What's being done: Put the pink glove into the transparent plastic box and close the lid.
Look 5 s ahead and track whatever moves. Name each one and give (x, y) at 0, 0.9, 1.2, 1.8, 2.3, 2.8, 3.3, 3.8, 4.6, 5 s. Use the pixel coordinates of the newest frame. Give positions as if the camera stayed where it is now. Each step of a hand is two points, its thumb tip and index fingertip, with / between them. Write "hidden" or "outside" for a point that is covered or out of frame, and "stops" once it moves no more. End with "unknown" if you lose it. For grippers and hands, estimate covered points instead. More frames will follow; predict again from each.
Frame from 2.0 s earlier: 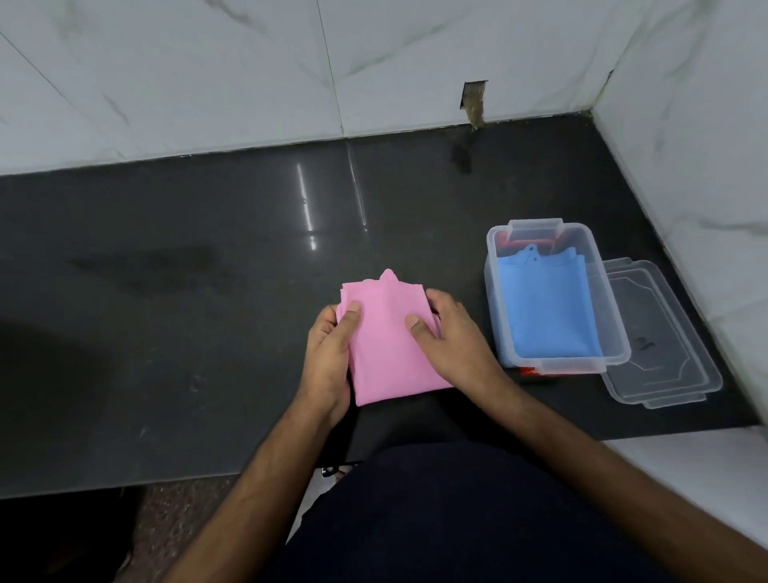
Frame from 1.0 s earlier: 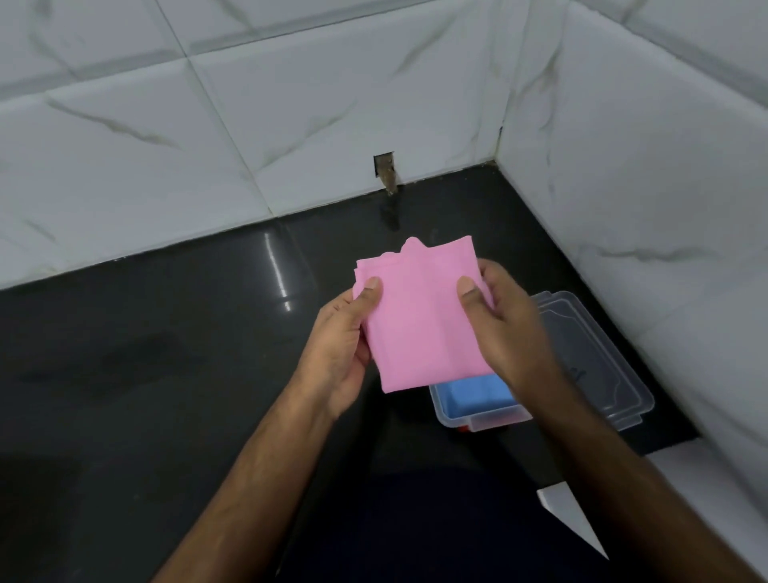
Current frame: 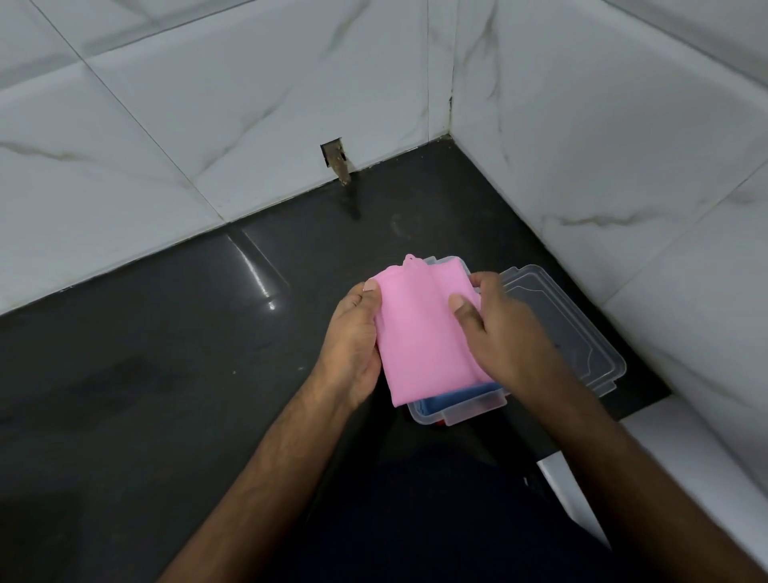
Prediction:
left hand: (373, 284)/(393, 281) (392, 303)/(403, 275) (390, 311)/(400, 289) (386, 310)/(394, 292) (432, 328)/(434, 298) (468, 346)/(454, 292) (474, 355)/(457, 299) (475, 368)/(458, 297) (474, 366)/(446, 300) (400, 342)/(392, 323)
right hand: (454, 297)/(468, 283) (478, 297)/(481, 285) (473, 303)/(474, 291) (461, 335)/(475, 313) (467, 318)/(472, 305) (466, 326)/(471, 308) (475, 338)/(478, 327) (475, 362)/(481, 329) (474, 360)/(484, 322) (451, 352)/(440, 294)

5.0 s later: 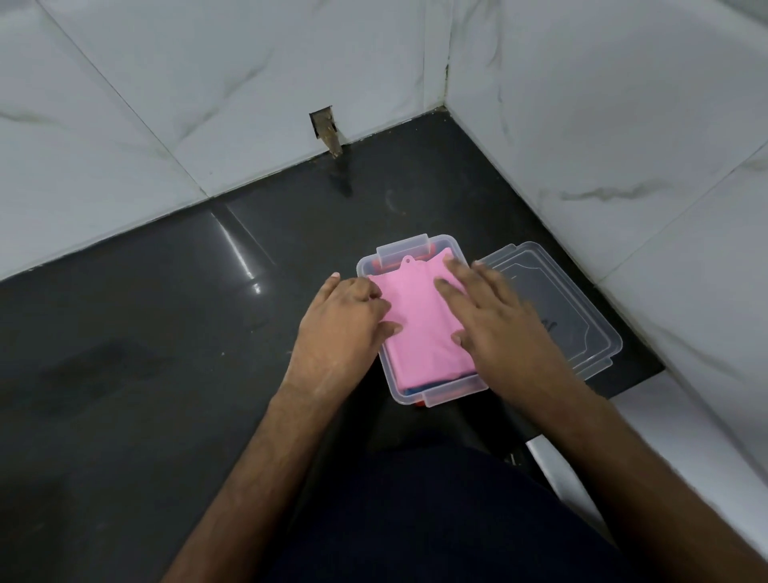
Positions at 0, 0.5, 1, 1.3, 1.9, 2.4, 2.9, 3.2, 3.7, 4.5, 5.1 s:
transparent plastic box lid: (547, 310) (547, 310) (547, 310) (547, 310) (536, 305) (561, 300) (539, 256) (469, 313) (425, 333) (426, 321) (428, 304)
left hand: (398, 320)/(389, 301) (417, 318)/(388, 309) (445, 319)/(430, 292) (509, 323)/(498, 290) (638, 318)/(586, 295) (598, 278)/(561, 279) (518, 243)/(526, 255) (426, 290)/(422, 281) (393, 307)/(373, 286) (382, 297)/(377, 295) (383, 289)/(379, 315)
right hand: (450, 330)/(439, 270) (450, 335)/(442, 277) (451, 331)/(452, 269) (529, 315)/(546, 277) (588, 338)/(601, 300) (587, 302)/(583, 278) (532, 317)/(514, 259) (504, 305)/(520, 254) (444, 322)/(469, 266) (452, 301)/(462, 263) (463, 268)/(462, 270)

